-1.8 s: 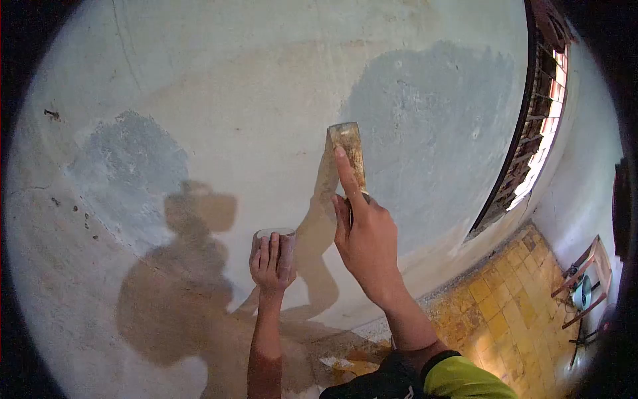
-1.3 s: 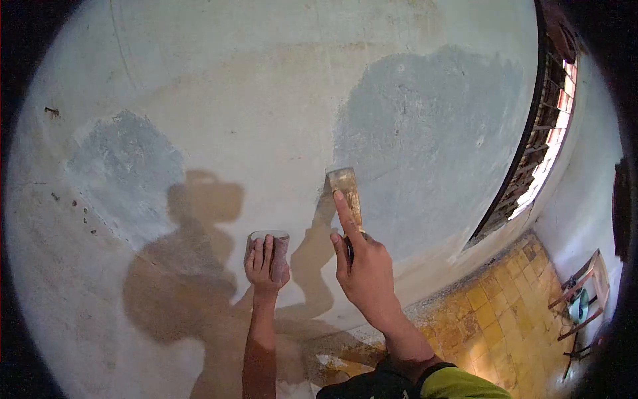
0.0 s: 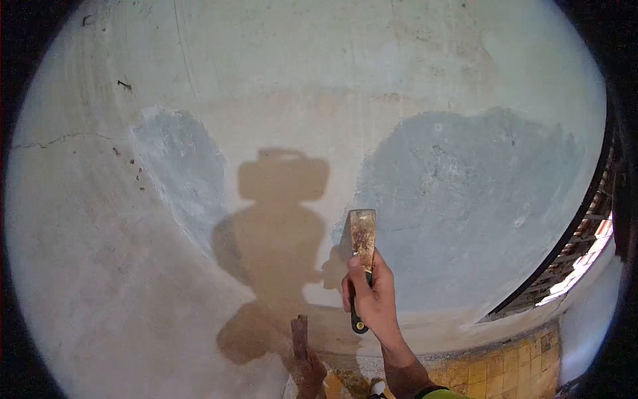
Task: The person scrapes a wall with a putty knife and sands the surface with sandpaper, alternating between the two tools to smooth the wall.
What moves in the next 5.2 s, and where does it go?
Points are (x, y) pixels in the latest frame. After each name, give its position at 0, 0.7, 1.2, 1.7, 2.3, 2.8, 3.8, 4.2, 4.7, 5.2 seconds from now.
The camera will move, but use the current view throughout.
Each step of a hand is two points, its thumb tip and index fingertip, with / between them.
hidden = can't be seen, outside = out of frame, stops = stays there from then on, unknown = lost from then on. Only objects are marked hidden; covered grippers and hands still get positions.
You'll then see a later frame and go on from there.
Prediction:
putty knife with black and yellow handle: (362, 265) (351, 263) (348, 262) (349, 249) (353, 262) (348, 257) (350, 257) (347, 256) (353, 260) (354, 255)
folded sheet of sandpaper: (300, 337) (283, 288) (293, 269) stops
left hand: (312, 345)/(305, 323) (293, 301)/(286, 280) (295, 276)/(298, 262) stops
right hand: (354, 258)/(350, 269) (357, 248)/(343, 269) (354, 247)/(339, 267) (356, 234)/(340, 255) (356, 247)/(342, 266) (353, 243)/(339, 262) (357, 241)/(341, 266) (354, 235)/(339, 260) (357, 240)/(344, 264) (358, 237)/(345, 262)

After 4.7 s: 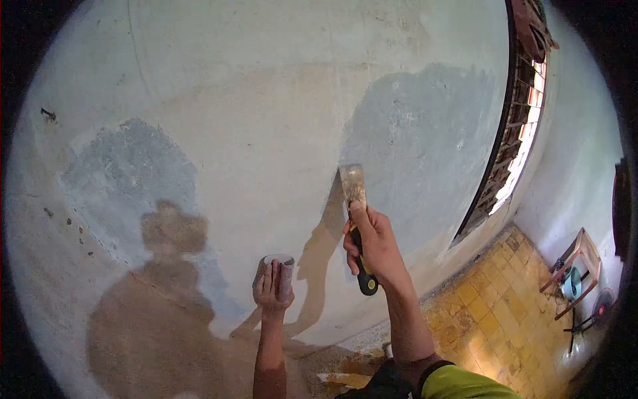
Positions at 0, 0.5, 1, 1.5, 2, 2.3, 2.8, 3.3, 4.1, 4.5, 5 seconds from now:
putty knife with black and yellow handle: (358, 221) (359, 215) (358, 223) (356, 207) (358, 219) (359, 219) (357, 208) (359, 214) (361, 199) (358, 194) (357, 211)
right hand: (355, 202)/(349, 231) (357, 197)/(352, 226) (356, 202)/(350, 233) (355, 190)/(349, 222) (355, 198)/(350, 228) (356, 199)/(350, 227) (356, 190)/(349, 219) (355, 196)/(350, 224) (359, 181)/(353, 213) (356, 172)/(350, 206) (353, 188)/(347, 219)

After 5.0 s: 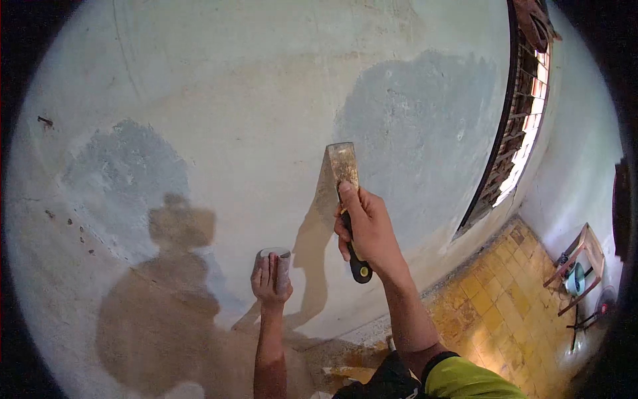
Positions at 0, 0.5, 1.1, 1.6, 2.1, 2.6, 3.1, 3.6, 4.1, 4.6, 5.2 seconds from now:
putty knife with black and yellow handle: (349, 203) (348, 190) (351, 214) (376, 283) (405, 323) (390, 288) (379, 283) (403, 294) (411, 261) (370, 251) (374, 269)
folded sheet of sandpaper: (275, 269) (275, 269) (276, 269) (278, 268) (318, 316) (349, 346) (358, 359) (334, 309) (282, 233) stops
left hand: (283, 275)/(278, 256) (283, 274)/(277, 256) (284, 273)/(276, 253) (284, 275)/(275, 256) (328, 327)/(319, 316) (367, 341)/(349, 336) (366, 363)/(362, 361) (348, 314)/(332, 305) (310, 243)/(282, 228) (303, 241)/(281, 224) (302, 241)/(282, 225)
right hand: (345, 180)/(339, 212) (347, 170)/(339, 203) (346, 191)/(340, 221) (373, 278)/(373, 271) (408, 334)/(405, 319) (402, 298)/(394, 284) (387, 292)/(378, 278) (412, 294)/(411, 285) (429, 271)/(424, 265) (397, 273)/(392, 269) (378, 284)/(375, 281)

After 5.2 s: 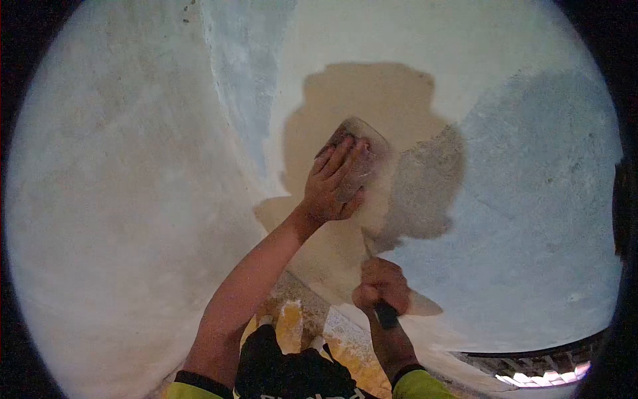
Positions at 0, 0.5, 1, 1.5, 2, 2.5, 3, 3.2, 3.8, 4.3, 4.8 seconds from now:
putty knife with black and yellow handle: (377, 289) (340, 328) (358, 353) (358, 323) (368, 294) (367, 296) (368, 296) (369, 295) (365, 297) stops
folded sheet of sandpaper: (357, 156) (358, 153) (287, 233) (251, 319) (276, 294) (285, 282) (280, 285) (285, 287) (286, 283) (295, 284) (295, 285)
left hand: (361, 186)/(361, 149) (361, 187)/(362, 147) (282, 254)/(281, 244) (250, 318)/(255, 308) (276, 305)/(278, 292) (284, 292)/(287, 282) (279, 296)/(282, 282) (283, 300)/(286, 282) (286, 295)/(285, 282) (292, 295)/(293, 285) (294, 297)/(296, 285)
right hand: (361, 303)/(363, 297) (335, 333)/(346, 325) (370, 362)/(373, 353) (356, 338)/(364, 328) (363, 310)/(375, 300) (367, 307)/(377, 304) (366, 307)/(375, 307) (365, 306)/(373, 308) (366, 308)/(373, 312) (367, 309)/(375, 312) (363, 308)/(369, 312)

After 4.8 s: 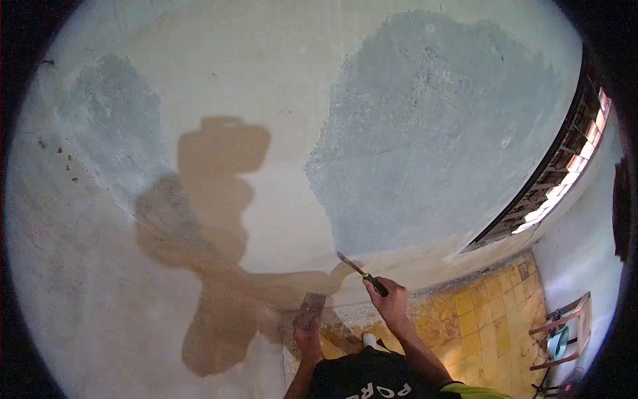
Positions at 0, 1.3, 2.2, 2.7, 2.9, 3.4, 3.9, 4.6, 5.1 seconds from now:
putty knife with black and yellow handle: (364, 274) (362, 274) (364, 276) (363, 274) (363, 273) (352, 281) (366, 285) (363, 277) (361, 277)
folded sheet of sandpaper: (311, 310) (308, 316) (323, 316) (315, 317) (323, 316) (359, 280) (332, 290) (332, 276) (336, 273)
left hand: (318, 318)/(312, 310) (316, 324)/(307, 314) (327, 325)/(321, 318) (322, 324)/(316, 315) (327, 322)/(319, 309) (348, 285)/(354, 285) (334, 302)/(337, 301) (345, 285)/(348, 293) (352, 282)/(354, 290)
right hand: (369, 281)/(376, 280) (368, 281)/(379, 285) (369, 283)/(379, 285) (367, 281)/(377, 283) (366, 281)/(378, 281) (362, 293)/(367, 283) (377, 294)/(375, 277) (373, 293)/(369, 273) (371, 294)/(367, 273)

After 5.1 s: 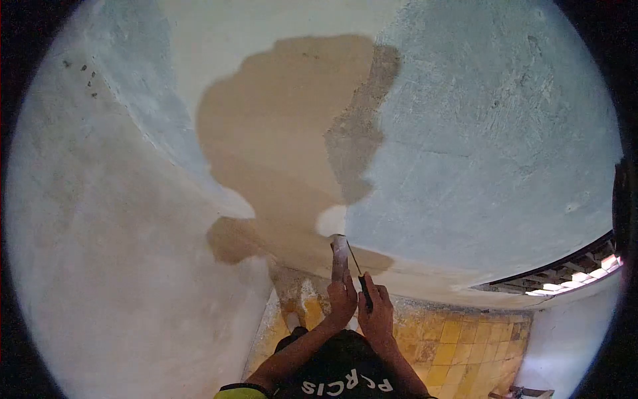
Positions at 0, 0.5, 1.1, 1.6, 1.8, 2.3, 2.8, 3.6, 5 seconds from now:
folded sheet of sandpaper: (339, 257) (343, 253) (325, 269) (328, 262) (330, 263) (331, 272) (321, 283) (320, 289) (326, 289)
left hand: (351, 274)/(350, 282) (352, 271)/(349, 262) (335, 283)/(331, 281) (338, 276)/(335, 275) (339, 281)/(337, 282) (339, 286)/(336, 290) (330, 295)/(327, 287) (330, 306)/(325, 304) (334, 301)/(331, 285)

